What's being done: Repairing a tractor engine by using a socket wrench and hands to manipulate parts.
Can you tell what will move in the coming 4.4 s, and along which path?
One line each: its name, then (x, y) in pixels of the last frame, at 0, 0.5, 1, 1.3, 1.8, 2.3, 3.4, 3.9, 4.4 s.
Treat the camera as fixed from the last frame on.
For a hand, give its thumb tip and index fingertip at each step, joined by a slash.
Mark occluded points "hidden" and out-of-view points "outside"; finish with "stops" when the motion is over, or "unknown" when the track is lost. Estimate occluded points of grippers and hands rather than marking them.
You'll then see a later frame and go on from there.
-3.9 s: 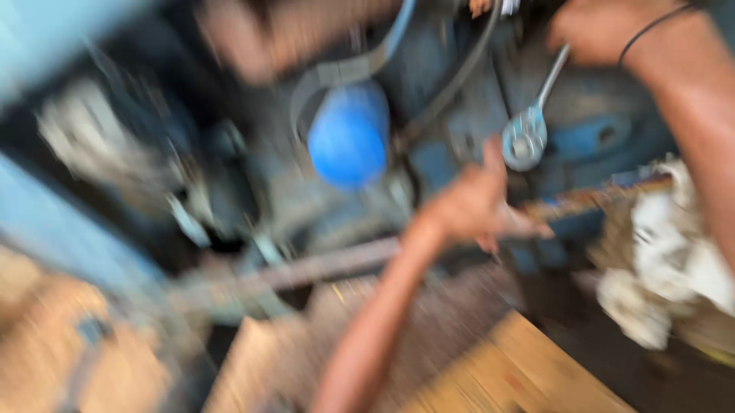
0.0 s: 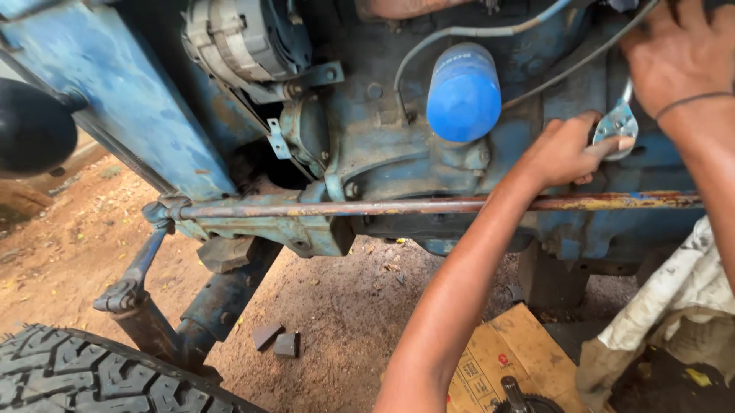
chrome ratchet socket wrench: (626, 96) (663, 102) (665, 126) (645, 109) (632, 121) (641, 129) (660, 144) (614, 148) (619, 145)
left hand: (635, 143)/(611, 136) (642, 146)/(624, 131) (624, 144)/(609, 128) (627, 138)/(607, 124) (643, 164)/(611, 160) (655, 168)/(624, 166) (638, 167)/(616, 163) (626, 166)/(602, 167) (627, 159)/(605, 160)

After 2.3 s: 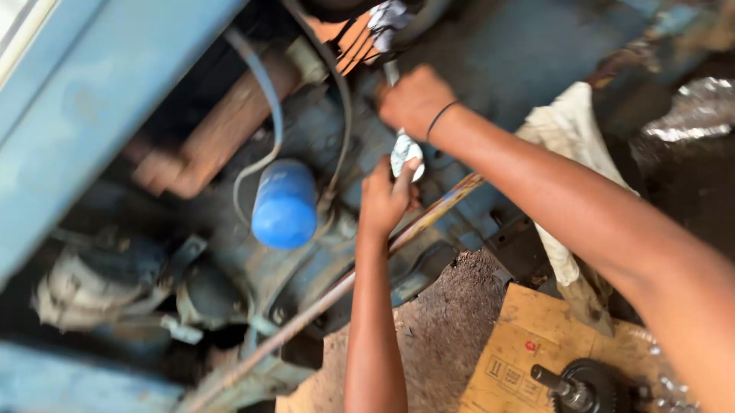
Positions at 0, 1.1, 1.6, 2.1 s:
chrome ratchet socket wrench: (402, 134) (422, 133) (402, 155) (404, 150)
left hand: (421, 158)/(413, 164) (413, 163)/(409, 164) (410, 165)/(406, 172) (405, 162)/(402, 167)
right hand: (413, 105)/(415, 103) (455, 135)/(445, 134) (412, 119)/(414, 118) (402, 136)/(401, 134)

